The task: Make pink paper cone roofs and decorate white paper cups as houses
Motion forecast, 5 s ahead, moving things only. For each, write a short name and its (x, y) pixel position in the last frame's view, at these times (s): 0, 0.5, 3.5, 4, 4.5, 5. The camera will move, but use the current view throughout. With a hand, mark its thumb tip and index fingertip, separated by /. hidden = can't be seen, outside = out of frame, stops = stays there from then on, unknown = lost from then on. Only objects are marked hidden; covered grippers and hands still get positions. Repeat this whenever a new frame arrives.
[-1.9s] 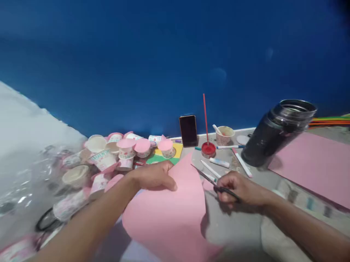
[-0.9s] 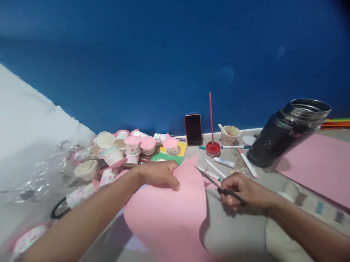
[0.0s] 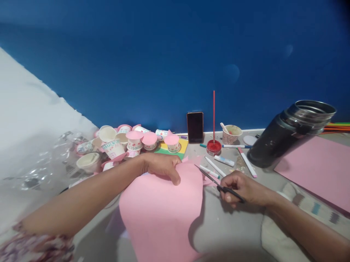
pink paper sheet: (163, 207) (159, 209) (143, 174) (148, 178) (160, 181) (160, 181)
black-handled scissors: (219, 186) (220, 188) (215, 193) (206, 197) (210, 191) (212, 190)
left hand: (177, 187)/(176, 185) (176, 189)/(176, 187) (163, 175)/(163, 175) (166, 176)/(164, 174) (173, 181)/(175, 183) (174, 183)/(171, 180)
right hand: (221, 201)/(228, 203) (221, 204)/(230, 204) (213, 207)/(211, 213) (205, 211)/(204, 222) (210, 200)/(208, 214) (212, 199)/(209, 213)

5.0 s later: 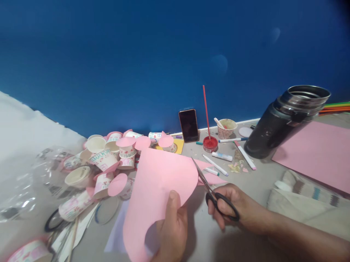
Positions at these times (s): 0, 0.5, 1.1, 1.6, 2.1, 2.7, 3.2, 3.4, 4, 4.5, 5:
black-handled scissors: (211, 193) (211, 192) (212, 194) (212, 193) (213, 194) (213, 195) (214, 197) (214, 198) (214, 200) (213, 201) (213, 203)
left hand: (171, 189)/(169, 186) (172, 191)/(171, 186) (172, 191)/(173, 190) (174, 193)/(172, 190) (174, 194)/(171, 188) (170, 190)/(169, 182) (173, 187)/(164, 171) (173, 188)/(167, 171) (174, 193)/(163, 171) (173, 197)/(167, 176) (170, 202)/(169, 181)
right hand: (211, 204)/(211, 217) (213, 205)/(213, 218) (213, 207)/(214, 219) (215, 207)/(215, 220) (214, 207)/(216, 221) (214, 210)/(219, 222) (212, 215)/(222, 223) (213, 215)/(223, 225) (215, 213)/(224, 226) (215, 220)/(221, 227) (215, 220)/(226, 230)

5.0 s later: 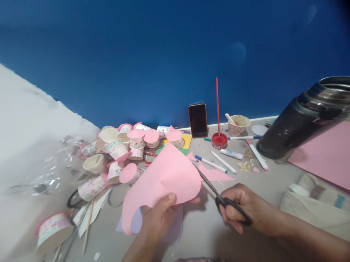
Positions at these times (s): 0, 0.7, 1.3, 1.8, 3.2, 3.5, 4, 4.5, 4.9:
pink paper sheet: (165, 179) (166, 184) (163, 186) (163, 185) (163, 186) (162, 185) (161, 185) (164, 187) (165, 186)
black-handled scissors: (220, 198) (221, 202) (216, 207) (217, 209) (218, 210) (218, 210) (218, 211) (219, 214) (219, 216)
left hand: (178, 193)/(177, 173) (173, 199)/(175, 210) (162, 194)/(158, 176) (161, 194)/(158, 175) (159, 197)/(154, 177) (159, 197)/(155, 177) (157, 198)/(155, 180) (160, 201)/(164, 189) (157, 205)/(161, 197)
right hand: (222, 214)/(232, 226) (225, 218)/(232, 228) (214, 221)/(231, 230) (219, 222)/(226, 233) (222, 224)/(230, 233) (223, 226)/(229, 234) (224, 227)/(231, 236) (225, 231)/(231, 239) (226, 237)/(234, 241)

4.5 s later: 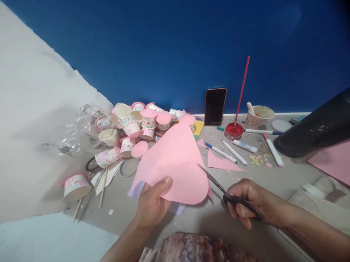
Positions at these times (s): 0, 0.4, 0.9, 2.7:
left hand: (172, 176)/(175, 167) (168, 179)/(171, 173) unknown
right hand: (235, 211)/(235, 219) (235, 215)/(239, 221) (234, 219)/(239, 224) (235, 227)/(241, 227)

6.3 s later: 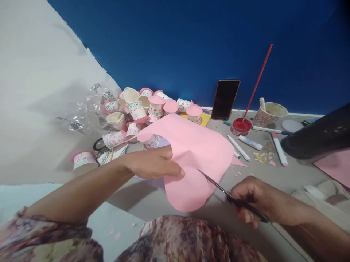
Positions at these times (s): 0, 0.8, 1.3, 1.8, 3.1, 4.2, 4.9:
pink paper sheet: (194, 154) (196, 155) (202, 147) (209, 144) (196, 157) (196, 155) (191, 161)
black-handled scissors: (230, 196) (230, 196) (225, 181) (227, 179) (227, 182) (227, 184) (226, 187)
left hand: (184, 176)/(170, 177) (188, 180)/(173, 175) (188, 167)/(186, 156) (197, 155)/(193, 163) (195, 158)/(193, 162) (198, 145)/(194, 155) (196, 147)/(191, 161)
right hand: (240, 218)/(242, 225) (236, 218)/(244, 225) (223, 197)/(228, 203) (231, 192)/(231, 200) (228, 193)/(231, 203) (226, 200)/(231, 207) (226, 204)/(233, 210)

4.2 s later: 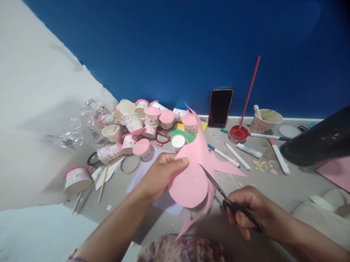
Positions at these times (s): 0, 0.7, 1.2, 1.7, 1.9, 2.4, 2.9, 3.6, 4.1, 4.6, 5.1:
pink paper sheet: (192, 171) (187, 178) (186, 180) (186, 180) (185, 181) (186, 180) stops
left hand: (194, 161)/(191, 171) (192, 163)/(187, 177) (193, 165)/(178, 179) (194, 163)/(175, 178) (185, 170)/(185, 176) (186, 175)/(184, 179) (188, 173)/(183, 182) (187, 173)/(182, 182) (187, 172)/(181, 182) (188, 173)/(180, 183) (188, 174)/(174, 185)

